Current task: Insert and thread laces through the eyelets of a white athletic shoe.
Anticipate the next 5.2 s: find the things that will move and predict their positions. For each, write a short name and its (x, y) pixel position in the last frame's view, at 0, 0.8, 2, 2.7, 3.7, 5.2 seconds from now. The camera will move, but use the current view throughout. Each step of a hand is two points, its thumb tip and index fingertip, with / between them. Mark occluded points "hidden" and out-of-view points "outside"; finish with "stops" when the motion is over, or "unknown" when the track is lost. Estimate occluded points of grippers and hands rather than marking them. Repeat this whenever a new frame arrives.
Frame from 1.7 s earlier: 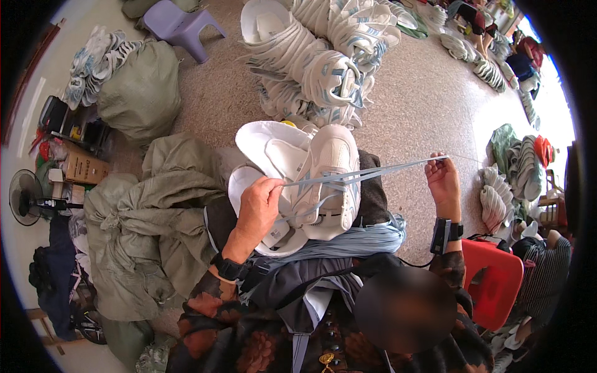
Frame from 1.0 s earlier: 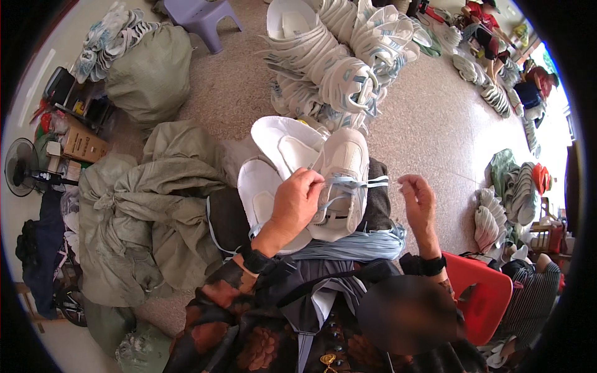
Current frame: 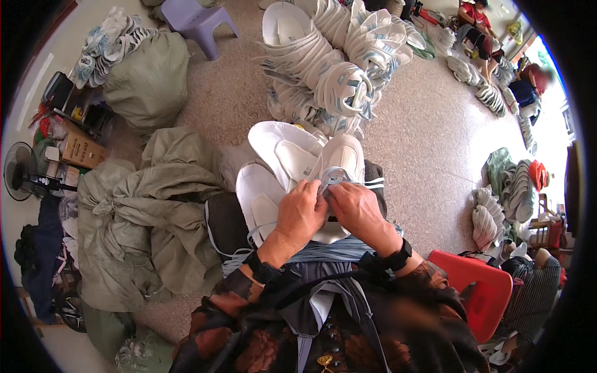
light blue shoelace: (336, 181) (344, 189) (343, 195) stops
left hand: (320, 197)/(319, 184) (320, 197)/(316, 193) (334, 197)/(331, 180) (326, 198)/(325, 186) (308, 208)/(312, 201) (345, 253)/(348, 250)
right hand: (333, 200)/(335, 197) (429, 202)/(431, 205) (367, 212)/(375, 216) (394, 215)/(397, 217) (359, 216)/(358, 215) (348, 227)/(339, 214)

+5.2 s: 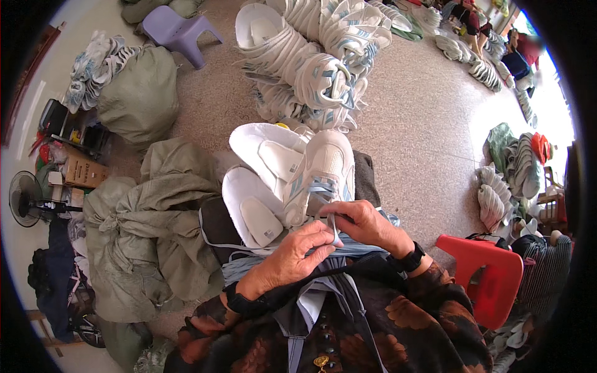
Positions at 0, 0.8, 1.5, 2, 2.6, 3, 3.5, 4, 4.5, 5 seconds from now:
light blue shoelace: (324, 192) (325, 193) (326, 194) (324, 192) (321, 199) (334, 197) (340, 197) (339, 196) (327, 193) (328, 194)
left hand: (332, 248)/(336, 245) (326, 234)/(320, 218) (313, 218)/(317, 213) (335, 244)/(333, 233) (272, 207)/(270, 195) (314, 200)/(315, 192) (316, 198)/(317, 193) (317, 209)/(319, 197) (306, 202)/(309, 193) (321, 205)/(318, 201)
right hand: (335, 222)/(325, 209) (348, 203)/(341, 195) (331, 216)/(343, 185) (332, 213)/(339, 182) (380, 211)/(384, 225) (474, 193)/(466, 217) (503, 205)/(499, 211) (500, 213)/(498, 211) (346, 197)/(352, 202) (321, 250)/(322, 245)

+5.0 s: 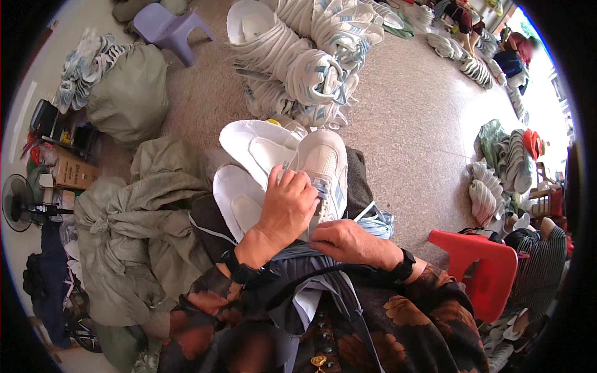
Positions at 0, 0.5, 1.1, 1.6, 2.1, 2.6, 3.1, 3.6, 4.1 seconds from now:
white athletic shoe upper with blue stripes: (322, 181) (321, 182) (313, 183) (298, 178) (299, 177) (302, 180) (307, 177) stops
light blue shoelace: (322, 190) (318, 193) (308, 198) (290, 174) (294, 180) (301, 190) (307, 184) (312, 182) (306, 180)
left hand: (315, 201)/(312, 197) (301, 187)/(306, 180) (286, 172)/(310, 155) (186, 161)/(213, 137) (126, 228)/(130, 227) (176, 215)/(172, 219) (285, 194)/(286, 192) (290, 194)/(287, 192) (285, 195)/(285, 193)
right hand: (316, 246)/(317, 241) (339, 209)/(340, 220) (369, 190)/(369, 205) (318, 186)/(316, 181) (328, 181)/(332, 184) (387, 142)/(392, 159) (464, 133)/(460, 135) (496, 144)/(492, 141) (477, 144)/(474, 143)

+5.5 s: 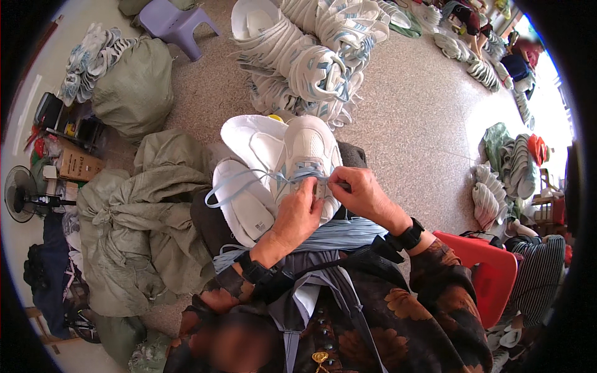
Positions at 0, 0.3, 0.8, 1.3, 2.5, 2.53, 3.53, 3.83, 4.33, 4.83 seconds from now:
white athletic shoe upper with blue stripes: (310, 168) (316, 170) (312, 166) (317, 168) (315, 179) (316, 179) (315, 175) (313, 175) (316, 175) (317, 171)
left hand: (321, 199)/(314, 181) (322, 201)/(322, 184) (320, 205)/(322, 192) (314, 192)/(323, 193) (302, 213)/(301, 199) (302, 212)/(302, 198) (277, 208)/(274, 207) (212, 253)/(207, 253) (299, 202)/(289, 186) (296, 191)/(292, 186)
right hand: (333, 185)/(335, 184) (337, 189)/(341, 188) (326, 194)/(330, 188) (317, 200)/(333, 198) (337, 200)/(338, 196) (337, 201)/(337, 196) (327, 204)/(335, 193) (331, 201)/(335, 185) (321, 199)/(319, 194) (306, 191)/(311, 191)

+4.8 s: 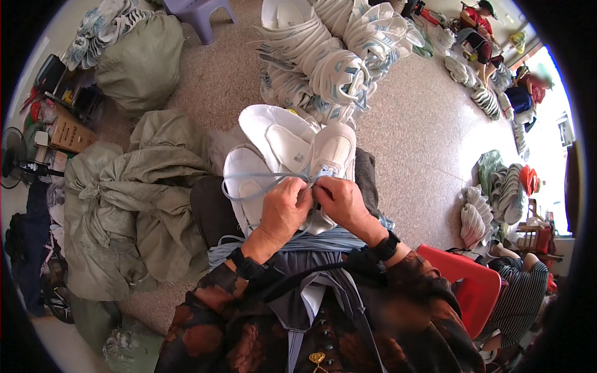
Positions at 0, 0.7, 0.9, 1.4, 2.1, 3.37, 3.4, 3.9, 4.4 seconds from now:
white athletic shoe upper with blue stripes: (331, 173) (333, 179) (332, 179) (329, 178) (333, 180) (316, 179) (316, 179) (321, 176) (325, 174)
light blue shoelace: (312, 178) (329, 186) (328, 184) (325, 184) (328, 188) (314, 181) (314, 181) (321, 178) (323, 176)
left hand: (308, 191)/(305, 185) (305, 184)/(301, 173) (301, 177)/(306, 163) (312, 198)/(310, 192) (309, 192)/(311, 184) (289, 184)/(293, 174) (289, 184)/(293, 175) (305, 186)/(306, 172) (324, 198)/(326, 194)
right hand: (318, 191)/(322, 192) (392, 210)/(395, 202) (358, 201)/(356, 190) (348, 198)/(351, 193) (394, 227)/(397, 224) (336, 198)/(338, 183) (336, 199)/(337, 184) (340, 205)/(349, 203) (333, 237)/(336, 235)

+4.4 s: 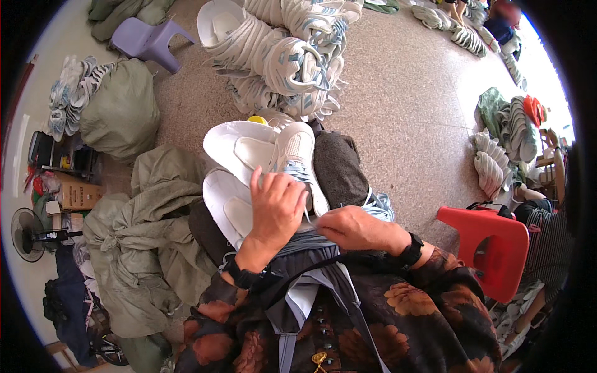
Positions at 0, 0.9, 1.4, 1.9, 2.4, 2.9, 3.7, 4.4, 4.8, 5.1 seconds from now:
light blue shoelace: (298, 174) (297, 176) (299, 178) (282, 176) (295, 181) (294, 180) (301, 178) (278, 177) (272, 174) (277, 172)
left hand: (304, 196)/(303, 192) (280, 209)/(287, 211) (299, 196)/(298, 186) (289, 187)/(299, 181) (298, 190)/(304, 184) (297, 194)/(301, 183) (301, 190)/(302, 183) (297, 195)/(299, 183) stops
right hand: (323, 233)/(327, 230) (327, 198)/(327, 193) (332, 204)/(330, 201) (297, 188)/(301, 188) (335, 192)/(336, 192) (354, 187)/(351, 189) (356, 198)/(357, 199) (298, 183)/(298, 178) (297, 186)/(296, 184) (307, 190)/(307, 187)

